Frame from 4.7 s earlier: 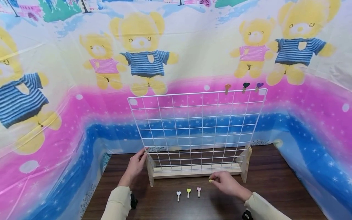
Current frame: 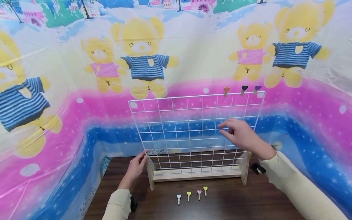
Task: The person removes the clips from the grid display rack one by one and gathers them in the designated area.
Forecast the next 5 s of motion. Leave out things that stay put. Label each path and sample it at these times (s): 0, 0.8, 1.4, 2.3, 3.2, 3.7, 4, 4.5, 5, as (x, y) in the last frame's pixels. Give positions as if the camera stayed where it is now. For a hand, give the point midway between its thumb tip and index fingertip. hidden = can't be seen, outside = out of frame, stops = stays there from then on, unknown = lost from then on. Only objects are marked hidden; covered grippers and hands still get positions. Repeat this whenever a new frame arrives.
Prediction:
orange heart clip: (226, 91) (226, 91) (226, 92) (226, 91) (222, 139) (217, 166) (217, 171) (216, 172) (214, 173)
right hand: (213, 130) (219, 93) (218, 89) (219, 91) (217, 136) (211, 162) (211, 166) (209, 168) (208, 169)

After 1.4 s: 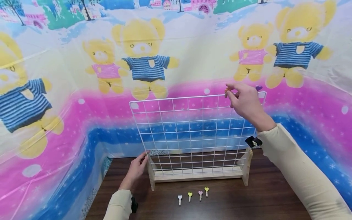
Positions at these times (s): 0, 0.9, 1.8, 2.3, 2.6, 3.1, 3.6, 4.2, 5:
orange heart clip: (227, 92) (227, 92) (223, 139) (218, 167) (219, 172) (217, 172) (215, 174) (215, 182) (214, 190)
right hand: (219, 90) (220, 92) (217, 137) (212, 163) (212, 167) (210, 168) (209, 169) (208, 176) (209, 185)

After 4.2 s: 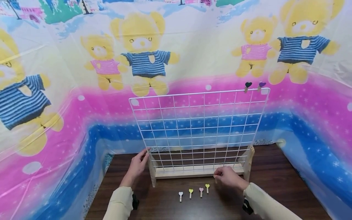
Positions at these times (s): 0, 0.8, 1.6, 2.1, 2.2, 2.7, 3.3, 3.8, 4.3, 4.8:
orange heart clip: (216, 179) (215, 188) stops
dark green heart clip: (248, 86) (248, 86) (248, 86) (248, 86) (248, 86) (248, 86) (248, 86) (247, 86) (247, 87) (243, 95)
right hand: (209, 173) (209, 182) (212, 175) (219, 159) (221, 155) (230, 129) (238, 86) (237, 86) (237, 89) (235, 95)

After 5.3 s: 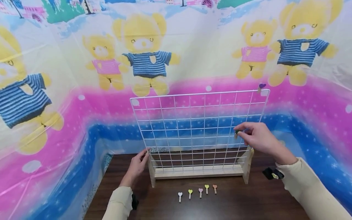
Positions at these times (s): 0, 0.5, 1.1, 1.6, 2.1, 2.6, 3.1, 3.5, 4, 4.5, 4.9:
dark green heart clip: (237, 133) (231, 167) (228, 184) (224, 186) (222, 186) stops
right hand: (228, 132) (225, 162) (221, 177) (218, 180) (216, 181) (215, 180) (216, 175) (223, 162) (235, 141) (252, 111) (260, 89)

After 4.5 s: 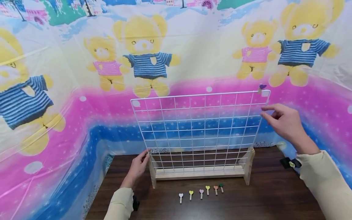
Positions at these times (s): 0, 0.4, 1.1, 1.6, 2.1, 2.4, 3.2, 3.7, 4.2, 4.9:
purple heart clip: (262, 88) (262, 88) (261, 88) (261, 88) (261, 87) (267, 88) (247, 142) (235, 168) (233, 182) (230, 190)
right hand: (252, 111) (260, 90) (251, 88) (251, 87) (253, 84) (259, 85) (239, 138) (227, 163) (225, 175) (223, 184)

